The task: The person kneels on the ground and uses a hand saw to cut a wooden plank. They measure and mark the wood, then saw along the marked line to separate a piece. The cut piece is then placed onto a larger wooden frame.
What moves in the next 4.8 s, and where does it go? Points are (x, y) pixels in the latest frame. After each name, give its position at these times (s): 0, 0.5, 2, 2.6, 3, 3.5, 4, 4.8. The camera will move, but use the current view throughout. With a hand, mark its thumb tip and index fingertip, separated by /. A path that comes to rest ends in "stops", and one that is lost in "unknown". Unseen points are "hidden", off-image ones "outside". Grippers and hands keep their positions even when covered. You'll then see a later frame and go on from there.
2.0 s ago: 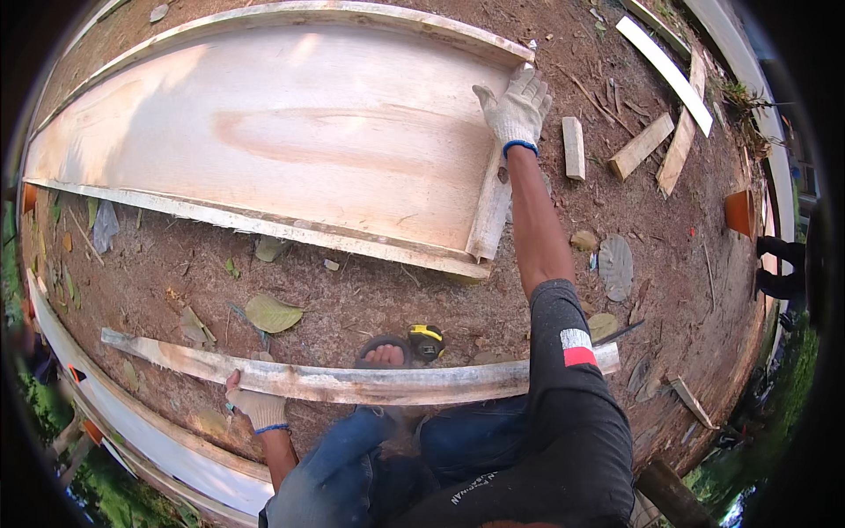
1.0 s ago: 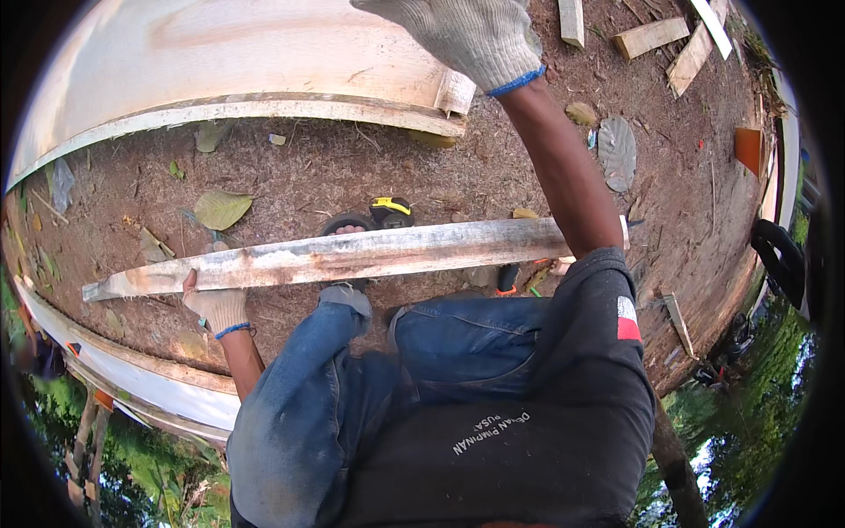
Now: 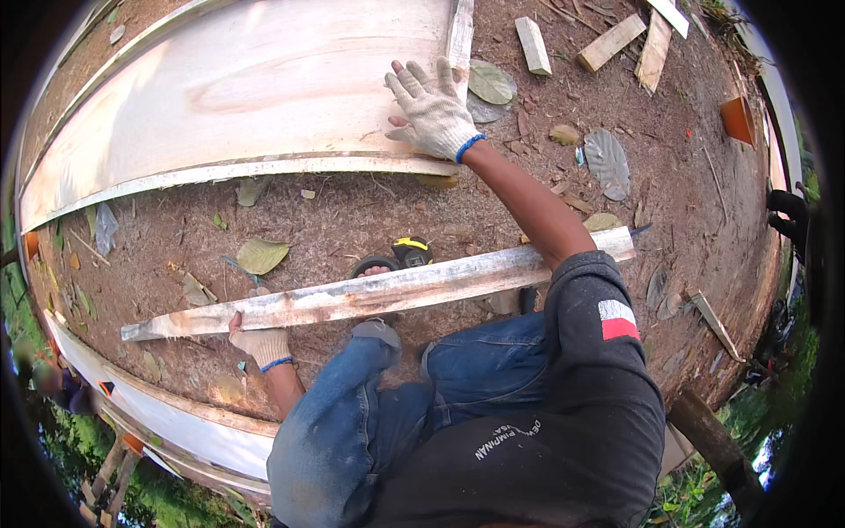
long weathered wooden plank: (367, 296) (361, 276) (284, 157) (268, 169) (234, 221) (256, 256) (238, 223) (230, 219)
left hand: (236, 314)/(248, 294) (245, 297)/(254, 276) (226, 243)/(179, 216) (241, 266)/(223, 239) (221, 282)/(208, 270) (271, 334)/(265, 329) (257, 358)/(256, 348) (243, 243)/(210, 220)
right hand: (391, 117)/(392, 74) (470, 148)/(481, 109) (524, 44)/(513, 45) outside outside (251, 82)/(298, 43) (220, 127)/(259, 92) (212, 124)/(239, 113)

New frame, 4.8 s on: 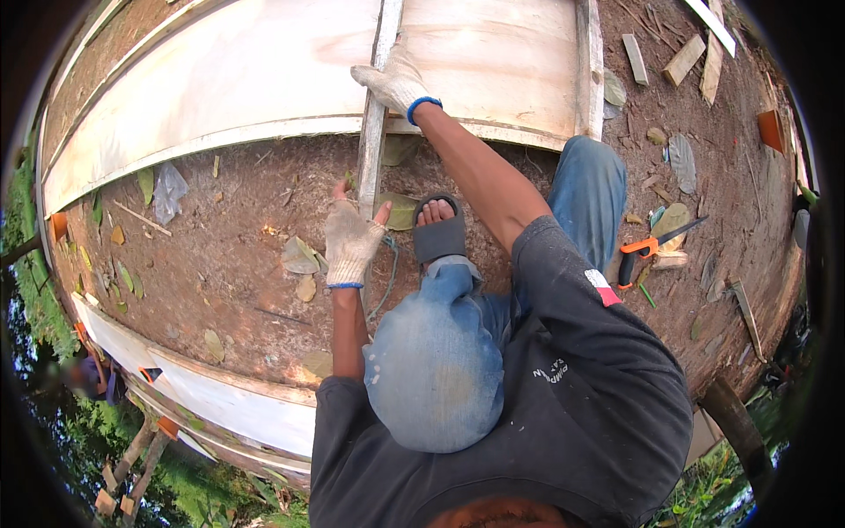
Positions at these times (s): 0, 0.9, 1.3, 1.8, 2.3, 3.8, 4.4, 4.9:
long weathered wooden plank: (368, 178) (357, 168) (341, 163) (339, 166) (339, 166) (318, 153) stops
left hand: (385, 204)/(340, 178) (368, 161)/(343, 137) (354, 166)/(328, 146) (353, 170)/(329, 131) (350, 170)/(328, 132) (324, 167)/(302, 133) stops
right hand: (355, 76)/(377, 71) (331, 76)/(358, 70) (318, 82)/(347, 67) (318, 85)/(353, 64) (455, 99)/(467, 79) (462, 120)/(473, 98) stops

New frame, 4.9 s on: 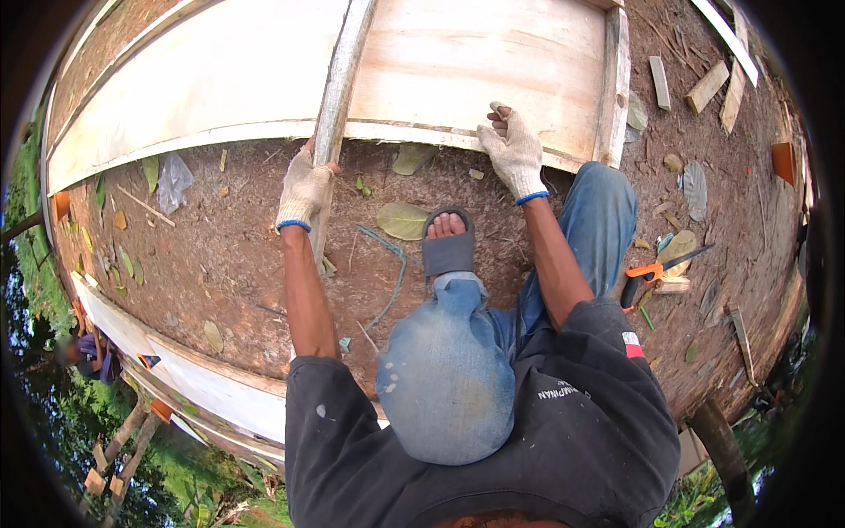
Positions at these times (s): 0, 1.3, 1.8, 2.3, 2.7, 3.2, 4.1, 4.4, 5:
long weathered wooden plank: (326, 158) (328, 179) (356, 177) (394, 155) (343, 167) (341, 171) (330, 176) (322, 174) (316, 178)
left hand: (334, 167)/(313, 135) (326, 286)/(309, 277) (361, 304)/(332, 291) (378, 318)/(357, 313) (353, 288)/(330, 281) (349, 298)/(325, 278) (349, 205)/(307, 176) (328, 82)/(318, 95) (342, 143)/(308, 128)
right hand: (480, 129)/(497, 106) (326, 81)/(373, 48) (359, 84)/(375, 69) (451, 70)/(389, 82) (339, 56)/(356, 55) (339, 57)/(354, 54) (326, 53)/(342, 51) (328, 54)/(356, 49) (314, 62)/(334, 61)

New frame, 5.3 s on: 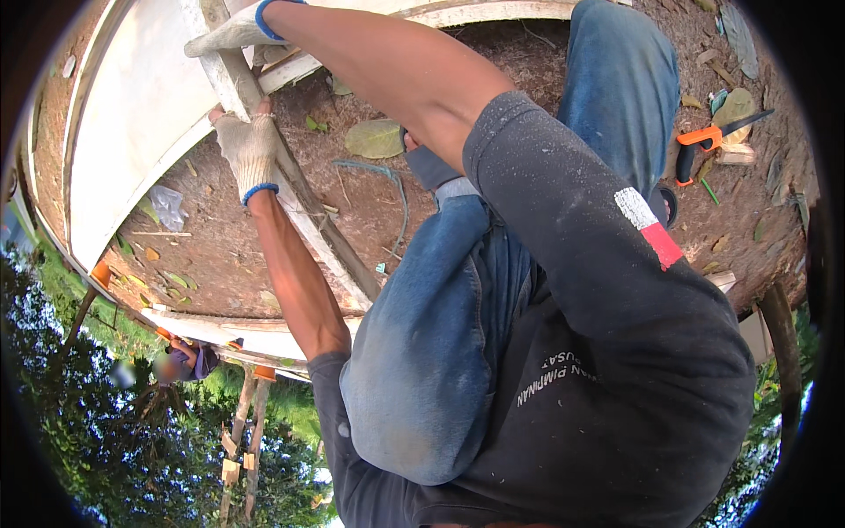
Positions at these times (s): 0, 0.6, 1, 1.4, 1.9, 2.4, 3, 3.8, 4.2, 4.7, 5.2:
long weathered wooden plank: (268, 145) (265, 156) (265, 154) (234, 112) (237, 85) (250, 123) (406, 77) (428, 108) (430, 113) stops
hand saw with orange handle: (716, 133) (716, 133) (716, 133) (716, 133) (716, 133) (716, 133) (722, 138) (572, 75) (556, 95) (576, 98) (564, 97)
left hand: (269, 99)/(228, 104) (261, 101)/(219, 116) (257, 101)/(207, 119) (247, 82)/(209, 118) (250, 81)/(211, 114) (227, 87)/(209, 110) (396, 42)/(426, 74) (427, 56)/(437, 76) stops
right hand: (183, 61)/(205, 36) (175, 71)/(199, 54) (175, 80)/(201, 63) (185, 73)/(213, 58) (203, 45)/(234, 42) unknown

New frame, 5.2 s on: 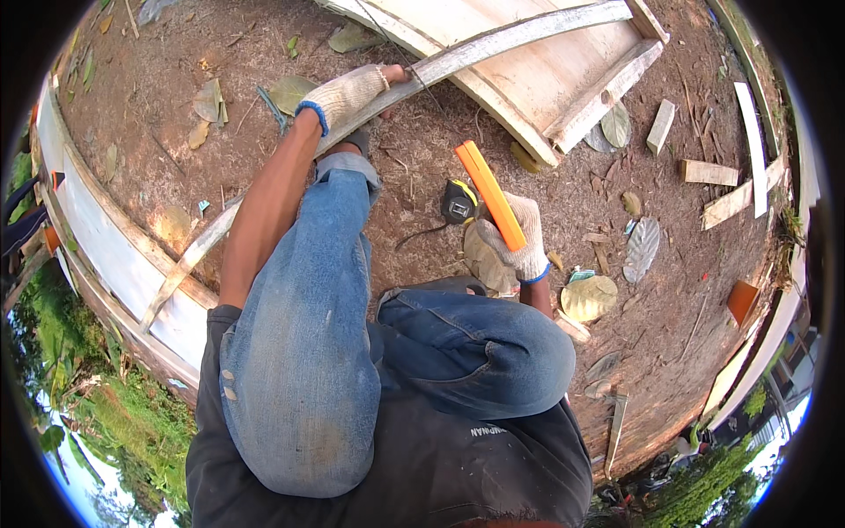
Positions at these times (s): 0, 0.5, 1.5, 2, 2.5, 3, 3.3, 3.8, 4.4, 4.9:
long weathered wooden plank: (367, 111) (364, 113) (370, 115) (362, 106) (362, 106) (362, 102) (367, 101) (370, 102) (360, 98) (362, 92)
hand saw with orange handle: (466, 152) (477, 174) (471, 170) (452, 126) (444, 109) (430, 88) (499, 205) (488, 183) (425, 79) (433, 94)
left hand: (406, 70)/(399, 97) (405, 72)/(393, 95) (413, 74)/(400, 88) (388, 105)/(375, 89) (385, 105)/(376, 88) (385, 102)/(375, 86) (390, 103)/(380, 86) (387, 102)/(378, 86) (383, 97)/(374, 81) (387, 97)/(375, 70)
right hand: (476, 223)/(484, 215) (481, 243)/(490, 235) (474, 242)/(483, 230) (464, 203)/(477, 199) (460, 188)/(470, 183) (444, 166)/(459, 163) (491, 256)/(505, 251) (487, 242)/(495, 238) (438, 166)/(455, 162) (455, 188)/(467, 185)

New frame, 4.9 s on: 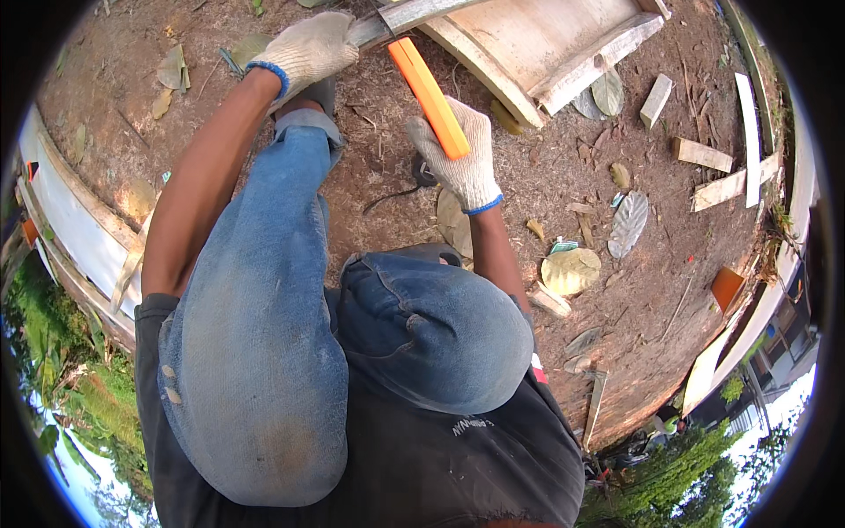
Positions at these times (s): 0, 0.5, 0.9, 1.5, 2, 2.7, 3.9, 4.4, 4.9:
long weathered wooden plank: (323, 50) (314, 50) (322, 41) (328, 56) (359, 57) (357, 42) (343, 41) stops
hand saw with orange handle: (401, 49) (397, 50) (425, 81) (402, 36) (412, 81) (389, 46) (436, 143) (436, 142) (424, 112)
left hand: (351, 53)/(339, 27) (343, 41)/(334, 27) (353, 37)/(343, 30) (358, 50)/(345, 40) (350, 63)/(339, 53) (341, 57)/(333, 46) stops
right hand: (424, 148)/(437, 145) (408, 136)/(426, 126) (437, 159)/(451, 157) (419, 121)/(433, 118) (424, 161)/(439, 157) (395, 117)/(407, 111) (446, 196)/(448, 184) (442, 189)/(449, 186) (429, 169)/(436, 163)

